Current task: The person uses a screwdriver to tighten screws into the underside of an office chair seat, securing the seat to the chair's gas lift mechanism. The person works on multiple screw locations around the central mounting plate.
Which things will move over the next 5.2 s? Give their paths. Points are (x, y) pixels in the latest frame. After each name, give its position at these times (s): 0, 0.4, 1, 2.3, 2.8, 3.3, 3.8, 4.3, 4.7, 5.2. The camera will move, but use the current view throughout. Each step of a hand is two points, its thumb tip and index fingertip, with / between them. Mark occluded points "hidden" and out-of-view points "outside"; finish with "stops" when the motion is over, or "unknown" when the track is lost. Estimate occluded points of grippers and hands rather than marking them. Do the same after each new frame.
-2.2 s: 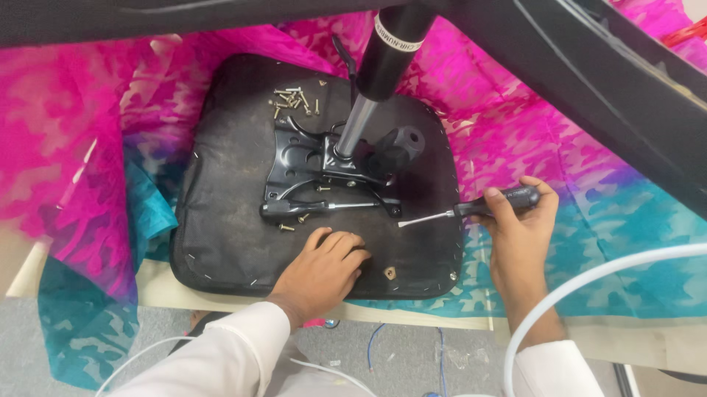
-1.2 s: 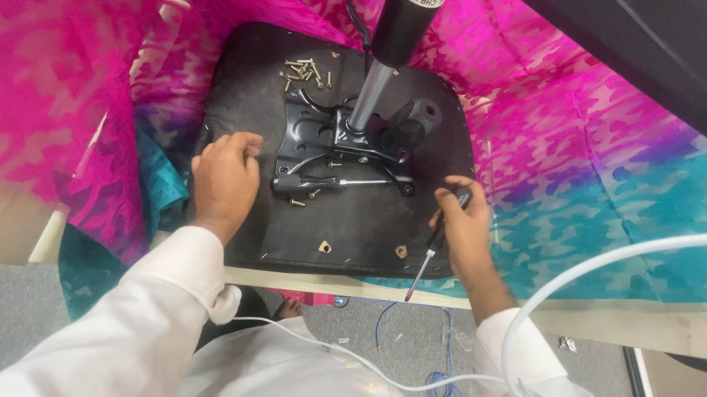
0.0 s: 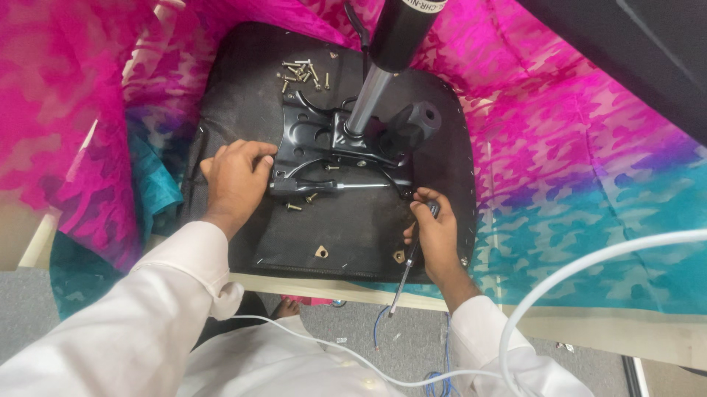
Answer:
long black-handled flathead screwdriver: (413, 251) (411, 249) (412, 247) (414, 243) (399, 204) (372, 170) (328, 222) (364, 222) (530, 227) (540, 240)
shorter black-handled screwdriver: (328, 186) (326, 184) (360, 214) (371, 185) stops
small metal screw: (293, 206) (293, 206) hidden (272, 152) (279, 169) (280, 169) (282, 169) (281, 169) (311, 191) (320, 204)
left hand: (271, 159)/(274, 152) (288, 198)/(282, 172) (335, 227)/(325, 205) (276, 155)/(274, 141) (280, 175)/(284, 164) (283, 173)/(285, 164) (286, 174)/(288, 164) (284, 173)/(285, 164) (312, 198)/(308, 188) (322, 211)/(329, 190)
right hand: (415, 204)/(418, 193) (416, 201)/(418, 193) (418, 201)/(421, 194) (431, 195)/(430, 195) (418, 149)/(420, 152) (374, 155)/(401, 116) (325, 215)/(350, 187) (367, 213)/(391, 181) (548, 208)/(583, 197) (556, 221)/(591, 212)

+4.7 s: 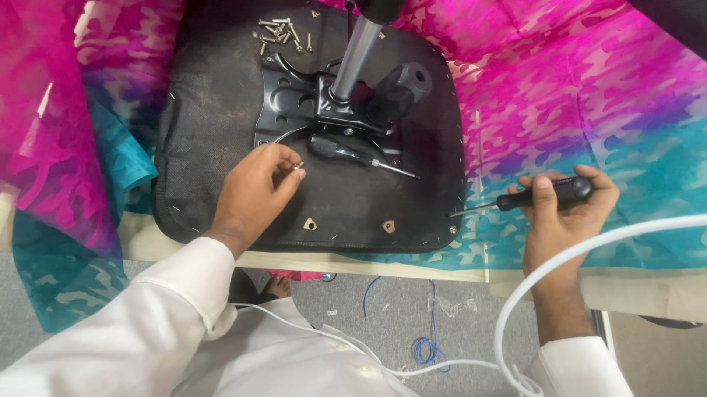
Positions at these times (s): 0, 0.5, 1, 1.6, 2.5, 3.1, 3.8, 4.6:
long black-handled flathead screwdriver: (523, 198) (532, 212) (529, 214) (515, 209) (520, 211) (530, 210) (527, 213) (513, 204)
small metal screw: (297, 167) (307, 181) (307, 168) (305, 170) stops
left hand: (298, 175)/(294, 163) (309, 187)/(316, 166) (308, 182)/(308, 163) (306, 179)/(307, 164) stops
right hand: (541, 178)/(577, 166) (548, 191)/(584, 182) (546, 192)/(580, 188) (525, 196)/(548, 171) (517, 206)/(562, 170) (533, 208)/(580, 180) (524, 206)/(574, 186) (518, 191)/(546, 167)

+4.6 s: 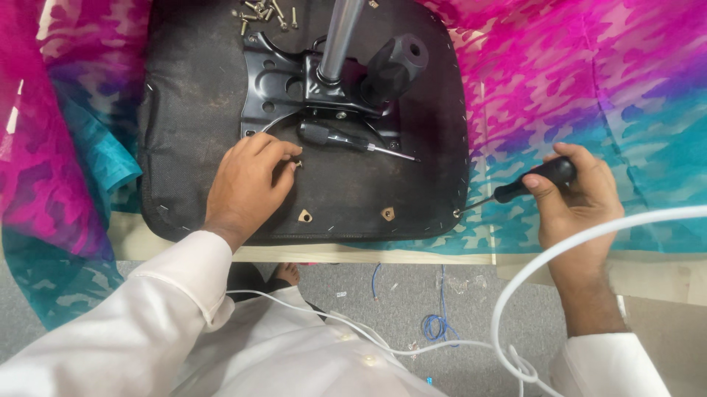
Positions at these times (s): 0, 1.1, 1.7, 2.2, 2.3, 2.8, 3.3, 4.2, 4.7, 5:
long black-handled flathead screwdriver: (517, 189) (527, 201) (523, 199) (511, 202) (501, 206) (520, 199) (519, 202) (517, 209) (511, 213) (511, 214)
right hand: (523, 174)/(553, 148) (513, 197)/(578, 172) (532, 185)/(573, 166) (510, 196)/(535, 172) (498, 208)/(519, 184) (516, 201)/(562, 162) (522, 194)/(525, 186) (511, 220)/(497, 204) (520, 219)/(507, 207) (534, 221)/(508, 213)

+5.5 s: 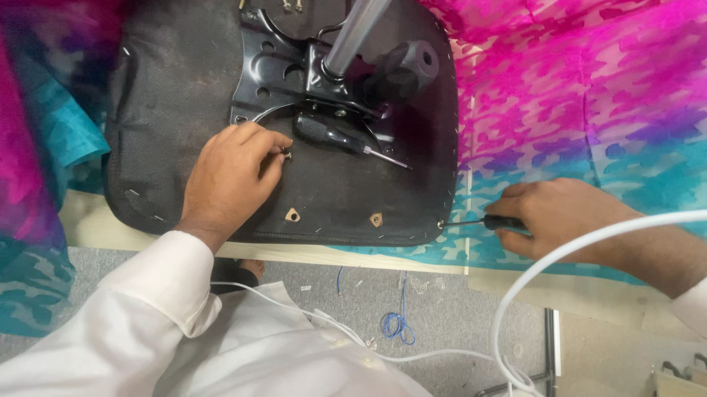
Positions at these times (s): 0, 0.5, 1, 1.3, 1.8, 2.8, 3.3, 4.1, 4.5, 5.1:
right hand: (507, 233)/(501, 215) (484, 238)/(474, 213) (500, 229)/(512, 205) (520, 213)/(527, 192) (530, 208)/(535, 186) (543, 203)/(546, 189) (552, 204)/(551, 179) (547, 201)/(547, 184) (547, 202)/(556, 182) (535, 198)/(542, 181)

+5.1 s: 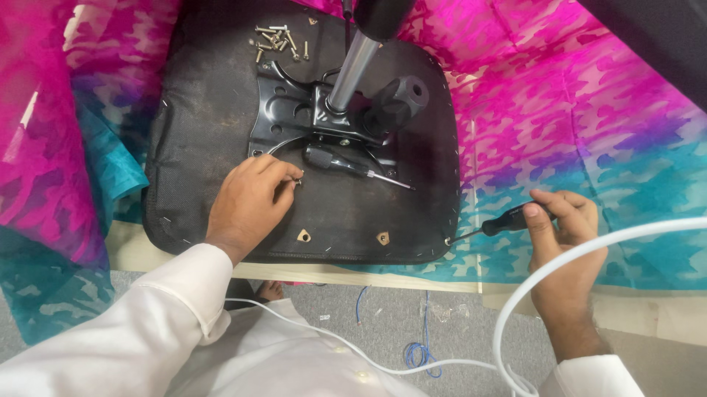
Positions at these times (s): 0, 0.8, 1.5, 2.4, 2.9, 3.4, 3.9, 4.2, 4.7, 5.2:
right hand: (529, 204)/(534, 188) (550, 205)/(544, 184) (539, 205)/(544, 193) (538, 216)/(553, 198) (523, 221)/(550, 196) (537, 214)/(548, 194) (530, 216)/(547, 197) (540, 214)/(552, 199) (539, 215)/(552, 192) (551, 216)/(550, 192)

